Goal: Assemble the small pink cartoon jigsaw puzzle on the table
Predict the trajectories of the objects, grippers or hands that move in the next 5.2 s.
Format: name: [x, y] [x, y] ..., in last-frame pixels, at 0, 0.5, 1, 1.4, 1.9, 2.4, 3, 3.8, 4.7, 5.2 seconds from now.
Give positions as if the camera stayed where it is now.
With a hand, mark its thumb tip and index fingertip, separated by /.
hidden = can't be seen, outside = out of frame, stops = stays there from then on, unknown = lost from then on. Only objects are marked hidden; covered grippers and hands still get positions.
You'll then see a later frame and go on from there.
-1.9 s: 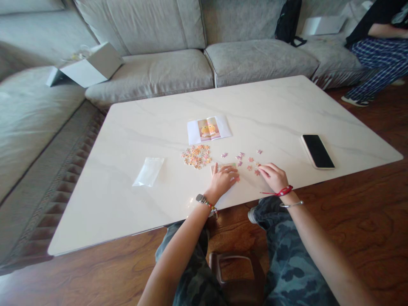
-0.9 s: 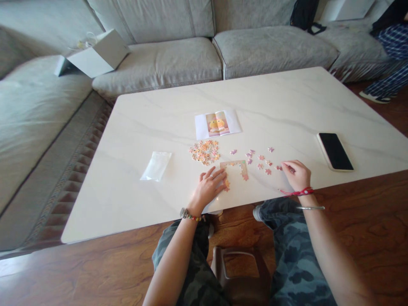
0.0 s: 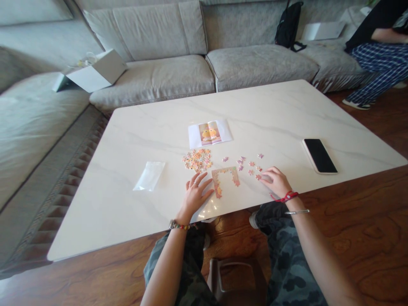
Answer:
small orange and cream puzzle piece: [259, 168] [259, 168] [259, 168] [260, 168] [248, 183] [248, 184] [246, 184] [241, 186] [239, 188] [234, 191]
right hand: [261, 180]/[260, 176] [259, 179]/[260, 177] [260, 170]/[262, 168] [260, 171]/[262, 171] [250, 186]/[249, 185] [250, 186]/[250, 185] [250, 186]/[247, 185] [244, 188]/[243, 186] [241, 187]/[241, 188] [237, 192]/[238, 192]

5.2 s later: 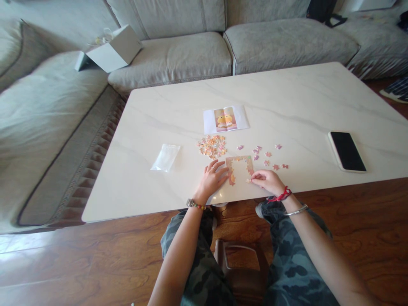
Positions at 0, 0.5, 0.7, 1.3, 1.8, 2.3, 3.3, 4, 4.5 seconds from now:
small orange and cream puzzle piece: [249, 179] [251, 180] [257, 177] [289, 160] hidden hidden [288, 160] stops
small pink puzzle piece: [276, 167] [276, 167] [276, 167] [276, 167] [275, 166] [275, 167] [258, 174] [251, 180] [242, 186]
right hand: [251, 181]/[252, 181] [254, 181]/[251, 179] [261, 177]/[258, 178] [284, 168]/[282, 165] [276, 165]/[275, 161] [274, 168]/[272, 163] [260, 176]/[259, 173] [253, 181]/[254, 182] [243, 186]/[245, 187]

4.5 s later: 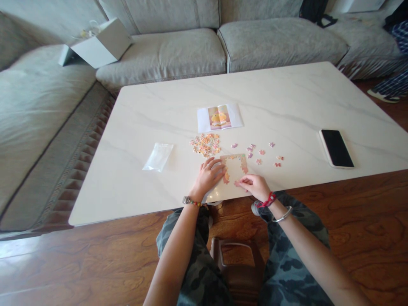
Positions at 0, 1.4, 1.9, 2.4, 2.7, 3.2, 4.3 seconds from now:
small pink puzzle piece: [237, 184] [269, 173] stops
small dark pink puzzle piece: [278, 164] [276, 165] [277, 165] [276, 168] [272, 167] [249, 180] [234, 188]
right hand: [237, 184]/[239, 185] [279, 164]/[277, 162] [279, 166]/[276, 167] [278, 169]/[276, 169] [272, 169]/[272, 169] [252, 182]/[252, 184] [234, 188]/[234, 184]

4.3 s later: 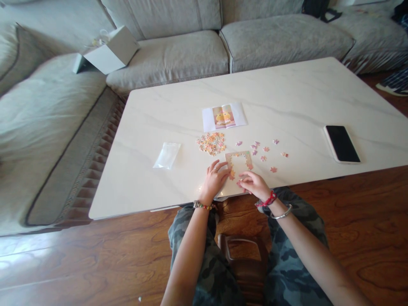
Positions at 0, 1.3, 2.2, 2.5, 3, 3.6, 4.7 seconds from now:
small dark pink puzzle piece: [240, 183] [239, 179] [250, 167] [252, 172] stops
right hand: [239, 184]/[240, 179] [243, 178]/[242, 178] [254, 171]/[249, 162] [254, 174]/[251, 170] [253, 171]/[252, 173] stops

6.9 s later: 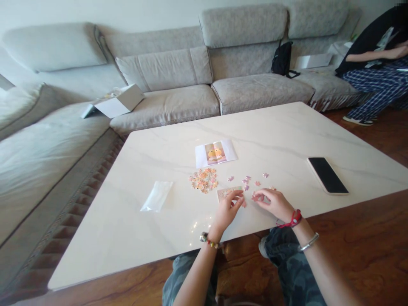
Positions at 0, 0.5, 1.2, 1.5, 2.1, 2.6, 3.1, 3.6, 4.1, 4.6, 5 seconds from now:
small pink puzzle piece: [254, 197] [251, 192] [249, 198] [246, 207] [247, 207] [257, 198] [254, 203] [254, 200] [239, 217] [228, 223] [226, 224]
left hand: [243, 200]/[244, 194] [251, 193]/[249, 195] [228, 185]/[229, 187] [229, 191]/[231, 188] [243, 206]/[244, 198] [244, 206]/[245, 199] [239, 203]/[240, 196] [237, 202]/[239, 196] [222, 206]/[225, 201] [223, 214]/[227, 208] [223, 214]/[227, 208]
right hand: [258, 200]/[255, 198] [254, 191]/[253, 189] [250, 201]/[248, 199] [247, 210]/[247, 209] [249, 208]/[249, 207] [258, 200]/[258, 200] [255, 202]/[252, 195] [255, 203]/[253, 199] [240, 215]/[241, 214] [228, 225]/[231, 225] [229, 224]/[228, 224]

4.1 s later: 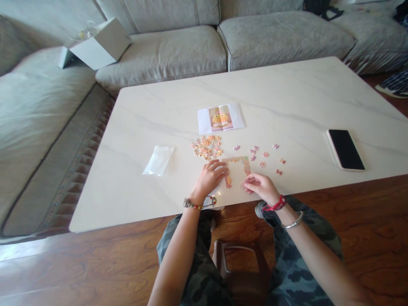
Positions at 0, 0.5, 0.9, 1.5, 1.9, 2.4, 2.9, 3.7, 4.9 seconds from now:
small pink puzzle piece: [243, 186] [230, 191] [228, 192] [232, 190] [228, 194] [246, 190] [288, 169] stops
small dark pink puzzle piece: [279, 172] [279, 172] [279, 172] [279, 172] [279, 172] [279, 172] [279, 172] [242, 188] [246, 172]
right hand: [244, 184]/[245, 183] [231, 192]/[234, 193] [231, 191]/[231, 191] [234, 190]/[234, 189] [228, 194]/[232, 195] [245, 189]/[249, 192] [287, 169]/[287, 166] [242, 191]/[241, 192] [248, 176]/[245, 171]

